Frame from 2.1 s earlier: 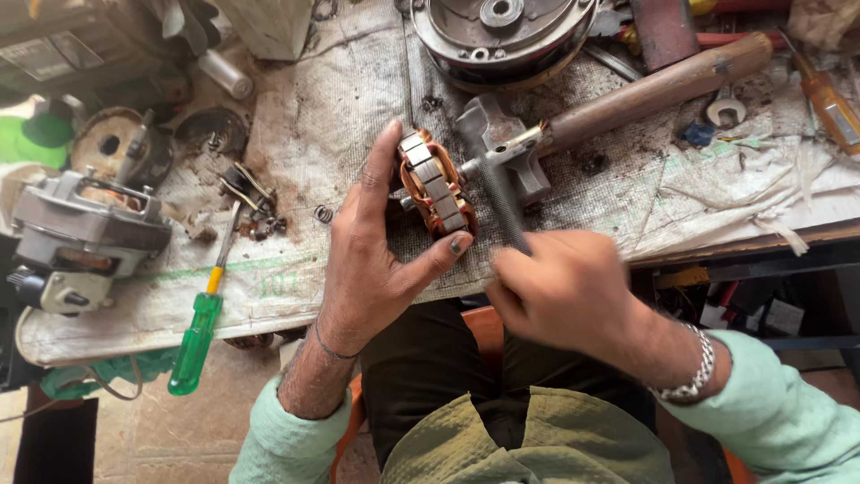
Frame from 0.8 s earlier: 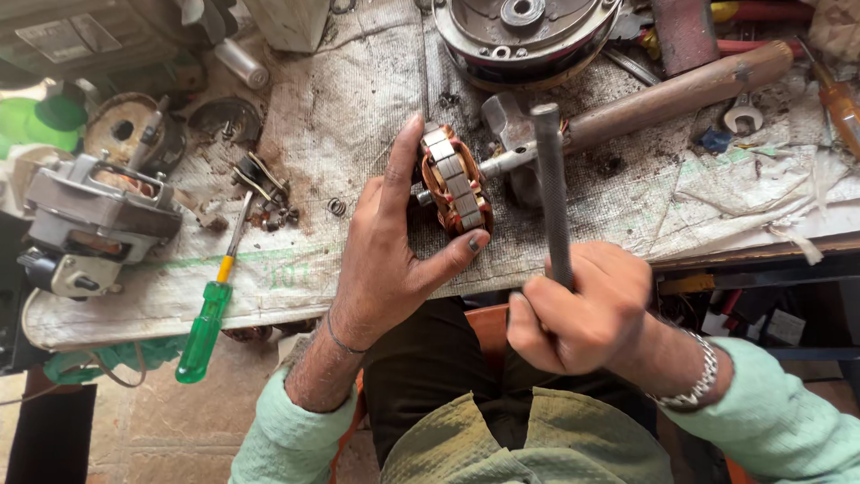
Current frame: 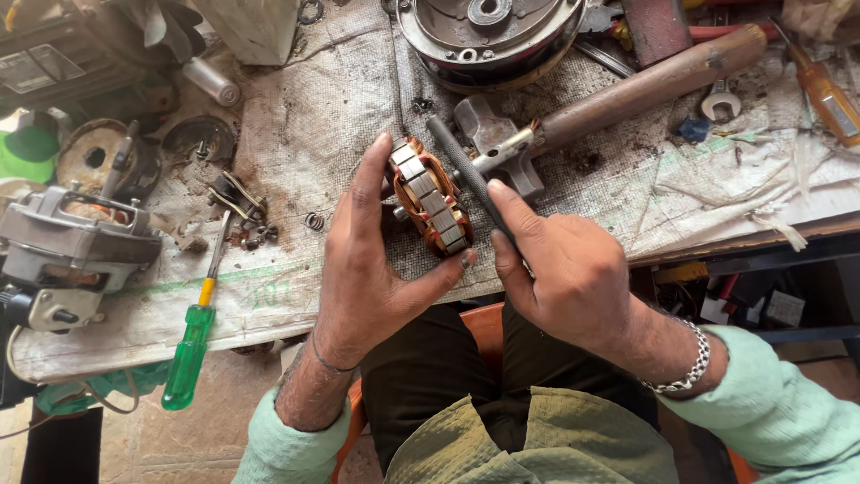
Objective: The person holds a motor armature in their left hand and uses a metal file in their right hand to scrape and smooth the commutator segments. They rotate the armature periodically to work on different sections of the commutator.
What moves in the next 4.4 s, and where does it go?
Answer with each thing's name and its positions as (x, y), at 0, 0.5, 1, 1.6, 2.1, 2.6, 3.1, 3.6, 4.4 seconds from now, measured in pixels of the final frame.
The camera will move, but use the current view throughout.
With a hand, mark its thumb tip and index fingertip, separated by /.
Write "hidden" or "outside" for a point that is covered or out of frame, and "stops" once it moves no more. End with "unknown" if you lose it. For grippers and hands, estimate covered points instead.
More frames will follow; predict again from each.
copper-wound motor armature: (430, 196) (444, 193) (452, 191) (446, 192) stops
dark metal file: (473, 179) (503, 159) (534, 148) (492, 157) (516, 158) (508, 170) (487, 174) (476, 167) (503, 154)
left hand: (469, 255)/(377, 133) (486, 266)/(394, 139) (476, 266)/(414, 150) (479, 265)/(403, 148) (476, 259)/(416, 159) (465, 254)/(408, 157) (461, 256)/(427, 164) (465, 245)/(403, 143) (474, 248)/(391, 137)
right hand: (501, 236)/(503, 184) (523, 231)/(537, 167) (526, 213)/(536, 148) (522, 228)/(530, 169) (533, 215)/(542, 173) (531, 226)/(542, 188) (517, 232)/(515, 184) (511, 230)/(511, 170) (528, 232)/(538, 173)

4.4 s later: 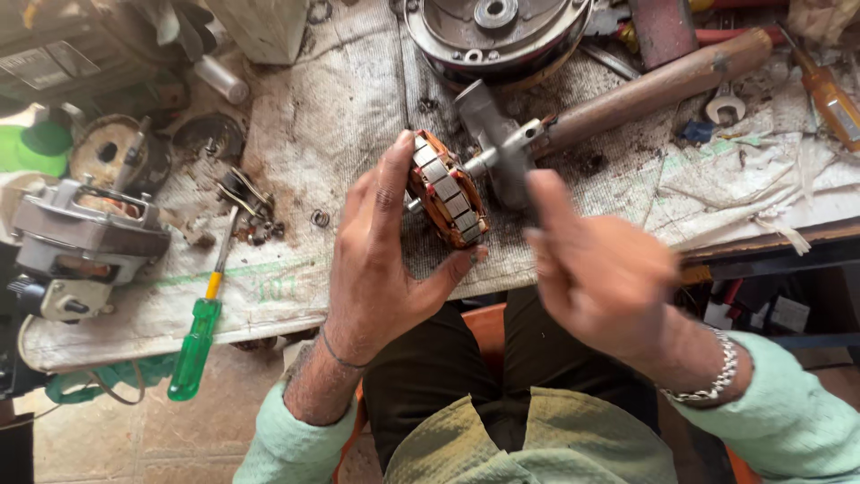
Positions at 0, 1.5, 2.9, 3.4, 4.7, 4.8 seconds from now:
dark metal file: (508, 155) (510, 157) (491, 168) (497, 160) (507, 174) (484, 170)
left hand: (478, 248)/(397, 136) (466, 258)/(403, 137) (473, 258)/(421, 150) (474, 259)/(420, 148) (472, 260)/(435, 162) (472, 261)/(432, 161)
right hand: (531, 233)/(542, 174) (562, 235)/(551, 198) (533, 234)/(529, 192) (532, 224)/(528, 184) (550, 230)/(544, 200) (529, 231)/(523, 193)

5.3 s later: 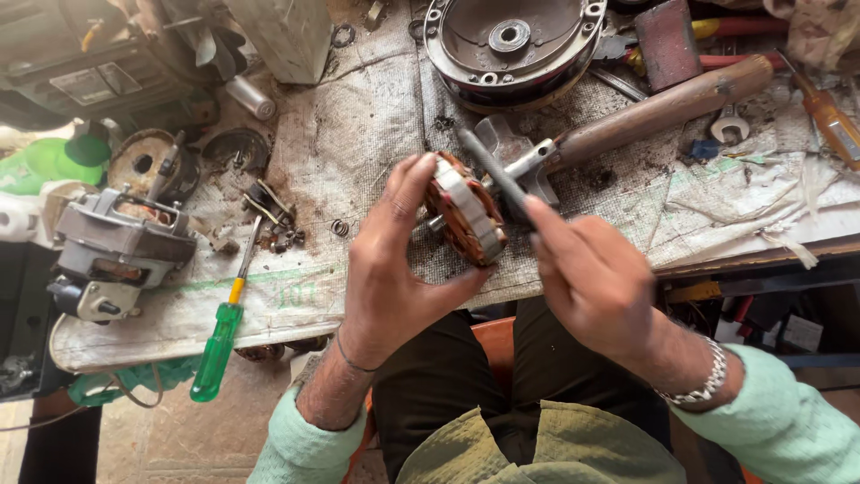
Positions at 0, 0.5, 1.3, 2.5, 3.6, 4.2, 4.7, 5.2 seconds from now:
dark metal file: (503, 181) (502, 183) (527, 183) (509, 190) (522, 196) (540, 190) (550, 197) (548, 189)
right hand: (537, 246)/(540, 205) (539, 248)/(535, 214) (565, 252)/(562, 214) (549, 267)/(551, 222) (561, 264)/(558, 222) (569, 256)/(571, 214) (583, 267)/(587, 223) (577, 248)/(581, 201)

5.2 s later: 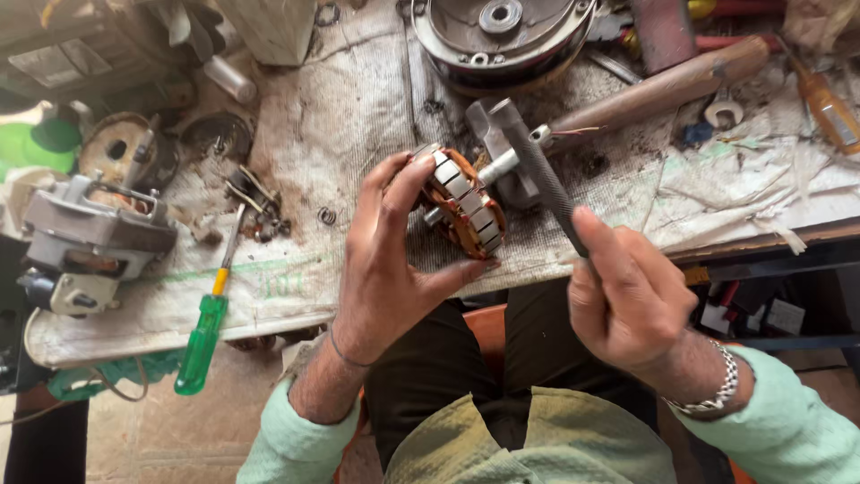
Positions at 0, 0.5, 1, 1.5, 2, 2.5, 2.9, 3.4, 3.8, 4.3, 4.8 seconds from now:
dark metal file: (540, 175) (537, 173) (535, 173) (547, 177) (528, 186) (526, 175) (494, 168) (491, 176) (549, 172) (567, 175) (555, 171)
left hand: (487, 263)/(426, 156) (477, 257)/(419, 144) (485, 257)/(400, 136) (485, 256)/(393, 138) (487, 253)/(393, 134) (481, 254)/(390, 134) (483, 249)/(389, 133) (486, 251)/(389, 132) (486, 251)/(387, 133) (487, 252)/(390, 133) (487, 259)/(399, 137)
right hand: (569, 235)/(573, 187) (570, 250)/(577, 209) (571, 247)/(577, 202) (566, 255)/(579, 208) (555, 248)/(560, 205) (566, 248)/(568, 211) (545, 255)/(543, 208) (544, 253)/(542, 211) (573, 240)/(577, 197) (588, 244)/(594, 202) (573, 236)/(575, 188)

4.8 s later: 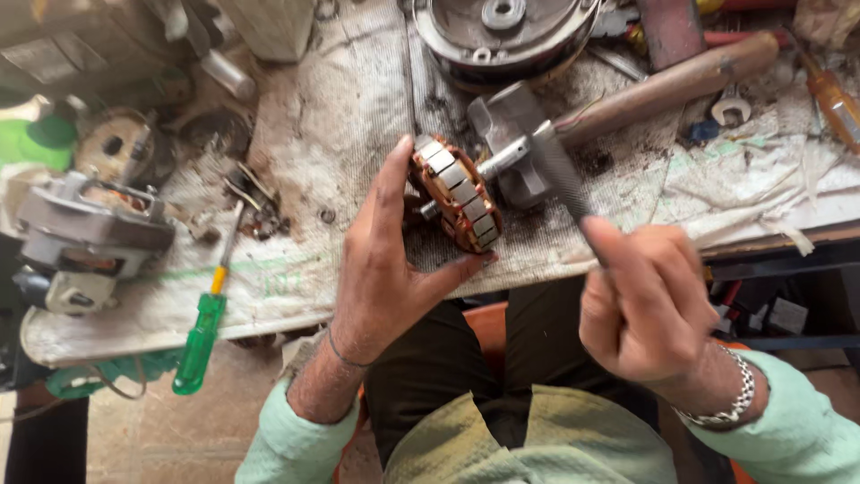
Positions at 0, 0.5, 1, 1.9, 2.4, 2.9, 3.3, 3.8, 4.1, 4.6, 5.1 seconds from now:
dark metal file: (558, 169) (558, 170) (550, 171) (502, 166) (518, 177) (512, 186) (521, 174) (509, 181) (527, 176) (508, 187) (506, 187)
left hand: (488, 258)/(400, 134) (481, 260)/(416, 145) (486, 259)/(421, 143) (479, 261)/(425, 152) (487, 256)/(411, 134) (489, 260)/(407, 135) (494, 262)/(409, 138) (492, 262)/(413, 142) (494, 266)/(427, 150) stops
right hand: (575, 236)/(578, 187) (581, 253)/(588, 199) (578, 238)/(570, 195) (560, 245)/(554, 208) (550, 233)/(548, 198) (541, 234)/(547, 188) (546, 237)/(556, 197) (537, 236)/(544, 194) (553, 232)/(553, 193) (537, 238)/(543, 198) (542, 242)/(548, 203)

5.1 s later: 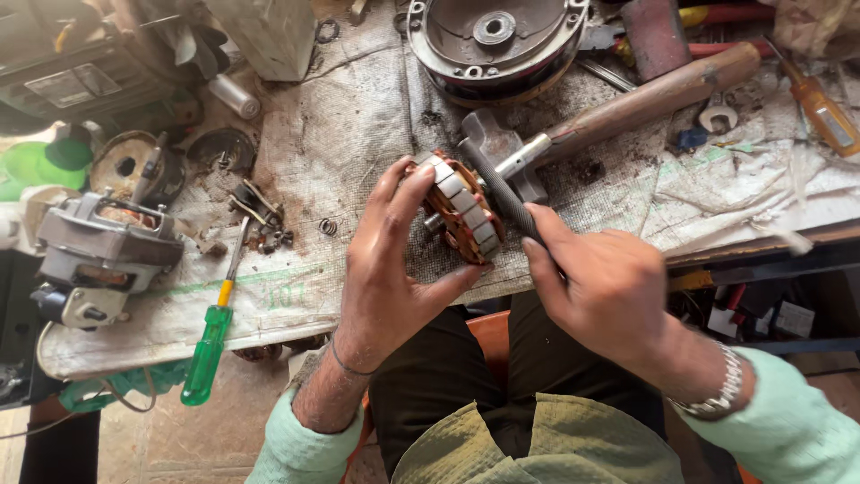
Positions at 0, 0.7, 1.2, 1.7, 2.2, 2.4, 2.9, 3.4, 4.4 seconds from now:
dark metal file: (504, 196) (522, 186) (557, 201) (553, 192) (543, 188) (523, 197) (512, 191) (501, 185) (524, 187)
left hand: (478, 272)/(425, 168) (480, 263)/(425, 159) (489, 261)/(411, 143) (488, 264)/(406, 146) (491, 274)/(418, 159) (494, 278)/(434, 169) (489, 270)/(412, 158) (478, 264)/(405, 155) (498, 272)/(413, 153)
right hand: (541, 249)/(545, 211) (550, 249)/(558, 199) (557, 245)/(564, 193) (556, 242)/(574, 190) (564, 241)/(569, 199) (552, 243)/(556, 207) (546, 239)/(549, 205) (533, 241)/(543, 198) (552, 242)/(556, 202)

